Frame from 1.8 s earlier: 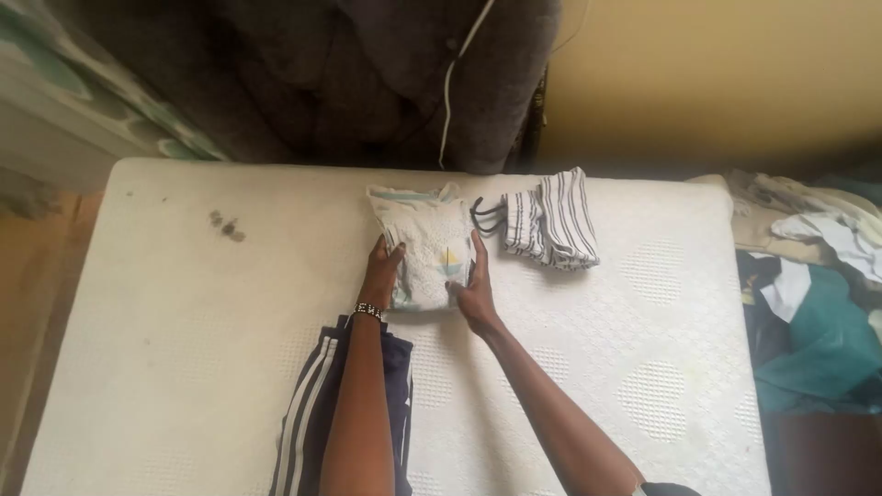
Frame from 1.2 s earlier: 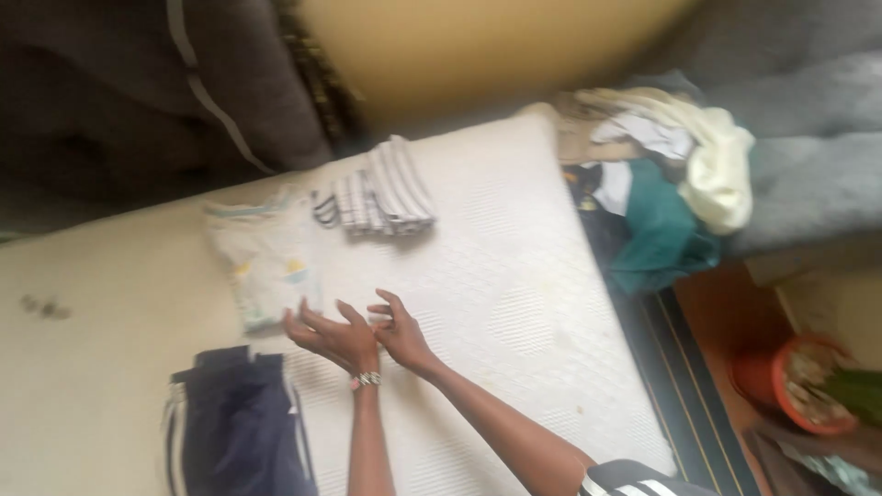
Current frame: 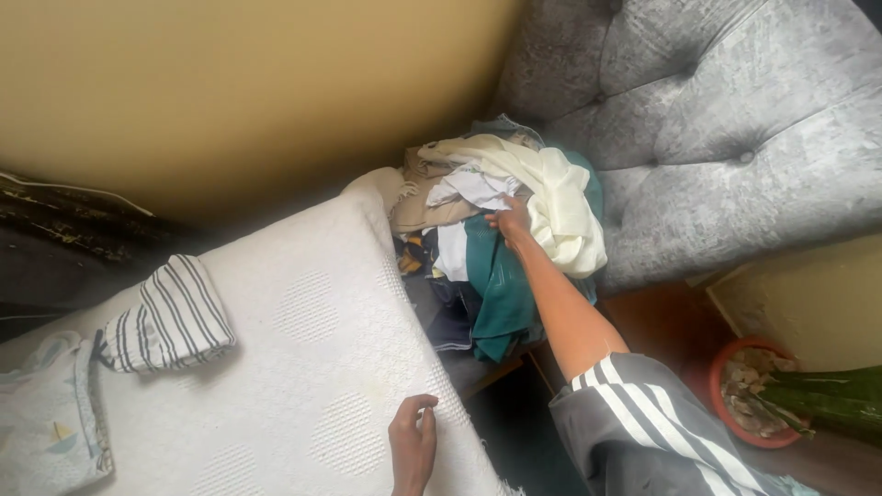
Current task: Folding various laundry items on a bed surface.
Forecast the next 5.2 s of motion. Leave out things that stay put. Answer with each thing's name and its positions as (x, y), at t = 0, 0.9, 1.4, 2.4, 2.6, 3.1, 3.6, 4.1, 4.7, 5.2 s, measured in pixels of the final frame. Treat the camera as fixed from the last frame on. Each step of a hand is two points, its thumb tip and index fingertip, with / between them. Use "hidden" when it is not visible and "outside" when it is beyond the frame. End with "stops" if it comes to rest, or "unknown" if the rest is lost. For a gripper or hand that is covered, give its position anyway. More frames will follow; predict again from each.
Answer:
white T-shirt with blue and green print: (473, 187) outside outside outside outside outside outside outside outside outside
left hand: (427, 408)/(432, 400) outside outside outside outside outside outside outside outside outside
right hand: (497, 210)/(502, 196) outside/(419, 475) outside outside outside outside outside outside (408, 441)/(407, 436) outside

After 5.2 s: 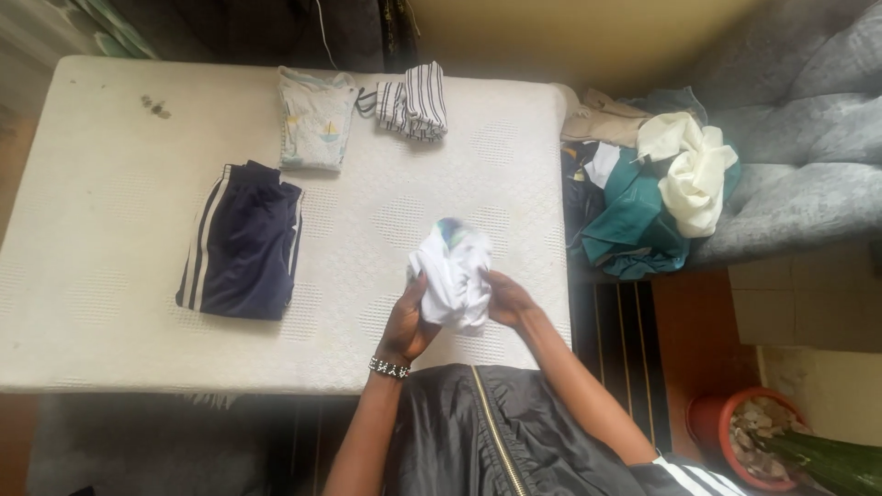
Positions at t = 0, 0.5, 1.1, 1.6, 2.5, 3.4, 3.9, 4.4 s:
white T-shirt with blue and green print: (452, 274) (464, 283) (418, 294) (444, 297) (473, 279) (460, 284) (451, 263) (459, 233)
left hand: (420, 273)/(442, 255) (369, 296)/(363, 290) (448, 270)/(440, 246) (428, 289)/(428, 288) (400, 262)/(399, 263) (373, 279)/(403, 263) (394, 178)/(399, 158) (466, 283)/(458, 252)
right hand: (492, 257)/(457, 251) (512, 249)/(494, 245) (431, 329)/(430, 327) (471, 274)/(462, 279) (565, 229)/(556, 236) (555, 284)/(550, 265) (545, 226)/(546, 226) (494, 281)/(494, 266)

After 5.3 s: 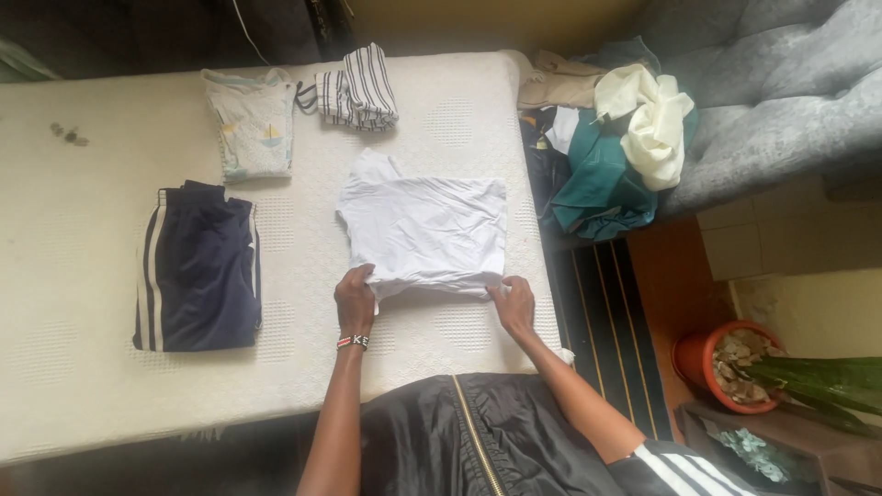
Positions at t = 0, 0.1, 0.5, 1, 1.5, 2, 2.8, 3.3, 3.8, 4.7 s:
white T-shirt with blue and green print: (423, 231) (424, 236) (426, 235) (430, 231) (427, 228) (432, 250) (441, 256) (431, 205) stops
left hand: (360, 282)/(370, 266) (359, 284)/(368, 269) (358, 288)/(355, 290) (367, 274)/(360, 281) (357, 269)/(350, 270) (385, 328)/(378, 331) (381, 186)/(371, 187) (349, 176)/(328, 165) (364, 255)/(363, 248) (389, 293)/(374, 275)
right hand: (487, 289)/(504, 284) (484, 287)/(507, 285) (495, 287)/(499, 284) (509, 274)/(500, 272) (510, 261)/(497, 259) (510, 300)/(514, 306) (500, 188)/(505, 183) (488, 168)/(501, 150) (384, 290)/(387, 268) (404, 272)/(404, 267)

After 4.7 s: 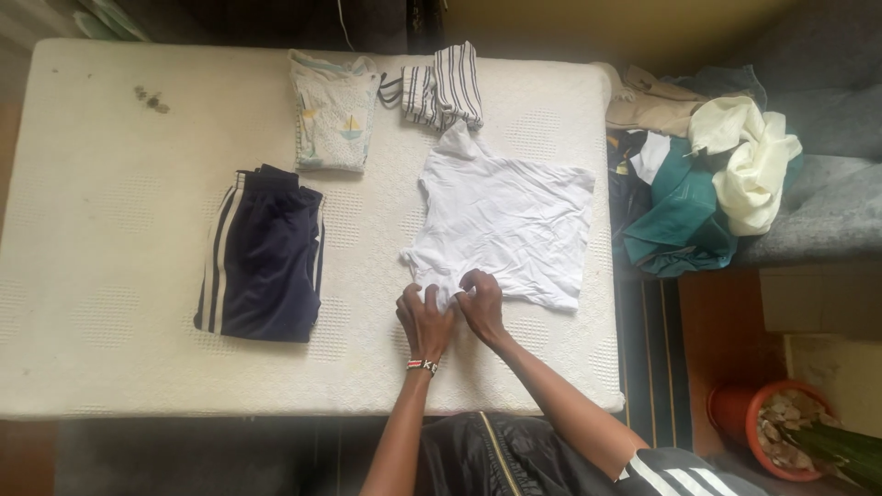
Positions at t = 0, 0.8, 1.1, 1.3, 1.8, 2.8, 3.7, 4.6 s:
white T-shirt with blue and green print: (502, 223) (495, 228) (497, 225) (501, 223) (497, 230) (502, 257) (500, 236) (502, 260)
left hand: (444, 309)/(432, 288) (410, 295)/(407, 299) (410, 251)/(402, 256) (409, 250)/(407, 251) (414, 274)/(397, 275) (410, 327)/(406, 321) (427, 232)/(419, 244) (424, 285)/(414, 291)
right hand: (463, 291)/(465, 285) (464, 311)/(456, 303) (466, 310)/(458, 308) (465, 314)/(458, 310) (552, 300)/(574, 304) (583, 329)/(584, 327) (581, 264)/(582, 269) (584, 296)/(594, 302)

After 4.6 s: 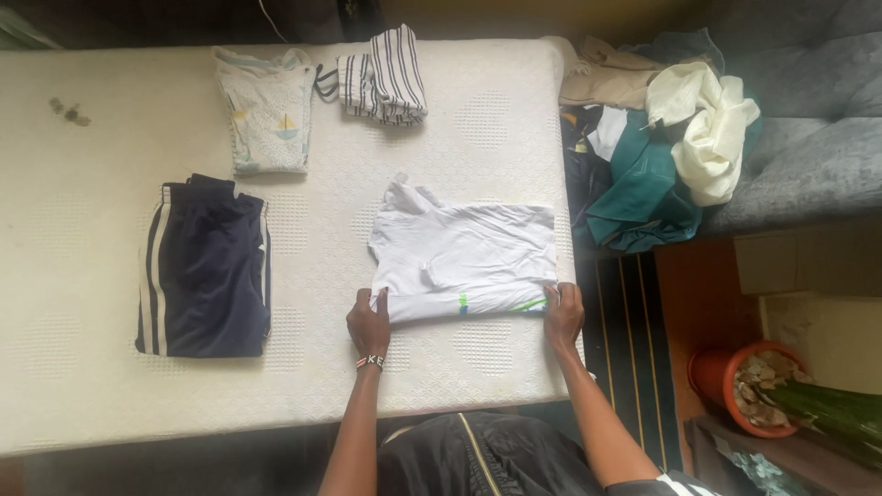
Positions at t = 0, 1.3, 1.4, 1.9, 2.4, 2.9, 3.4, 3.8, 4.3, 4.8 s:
left hand: (384, 292)/(375, 299) (382, 299)/(376, 296) (383, 296)/(373, 297) (435, 305)/(422, 273) (427, 273)/(397, 242) (416, 199)/(407, 196) (416, 209)/(402, 181) (406, 209)/(401, 185) (431, 235)/(439, 221) (422, 220)/(410, 209)
right hand: (547, 287)/(558, 292) (430, 320)/(404, 310) (435, 322)/(406, 309) (440, 317)/(445, 280) (556, 270)/(590, 245) (540, 221)/(550, 213) (542, 204)/(539, 207) (554, 206)/(564, 202) (452, 230)/(429, 214) (450, 218)/(455, 204)

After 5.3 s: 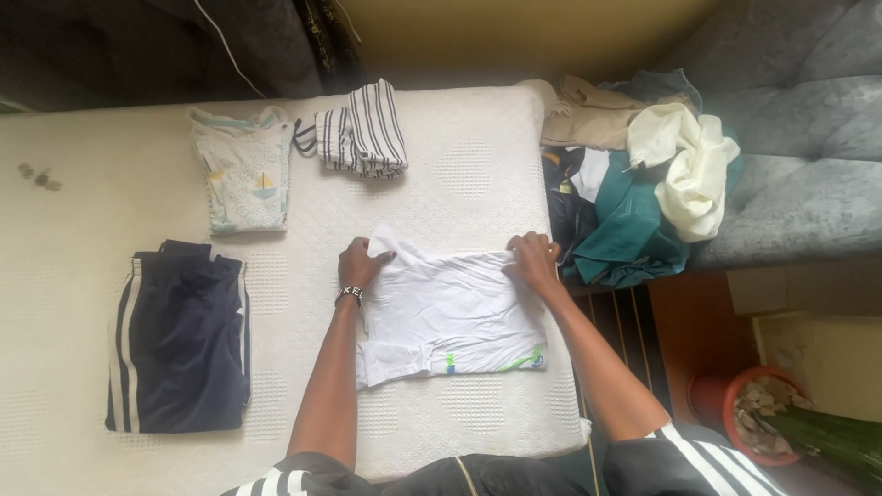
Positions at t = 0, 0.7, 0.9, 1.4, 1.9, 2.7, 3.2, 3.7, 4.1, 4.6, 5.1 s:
white T-shirt with blue and green print: (453, 311) (453, 336) stops
left hand: (394, 255)/(369, 246) (363, 342)/(375, 335) (363, 343)/(374, 343) (373, 301)/(362, 294) (411, 325)/(396, 290) (372, 335)/(390, 309) (373, 354)/(401, 318) (379, 315)/(378, 315) (383, 320)/(376, 303) (415, 332)/(401, 295) (461, 303)/(457, 283)
right hand: (505, 270)/(511, 248) (537, 334)/(528, 327) (539, 335)/(524, 327) (515, 298)/(526, 292) (485, 323)/(491, 291) (423, 335)/(415, 327) (434, 340)/(428, 335) (428, 307)/(429, 303) (429, 308)/(437, 297) (451, 324)/(466, 288) (539, 339)/(562, 338)

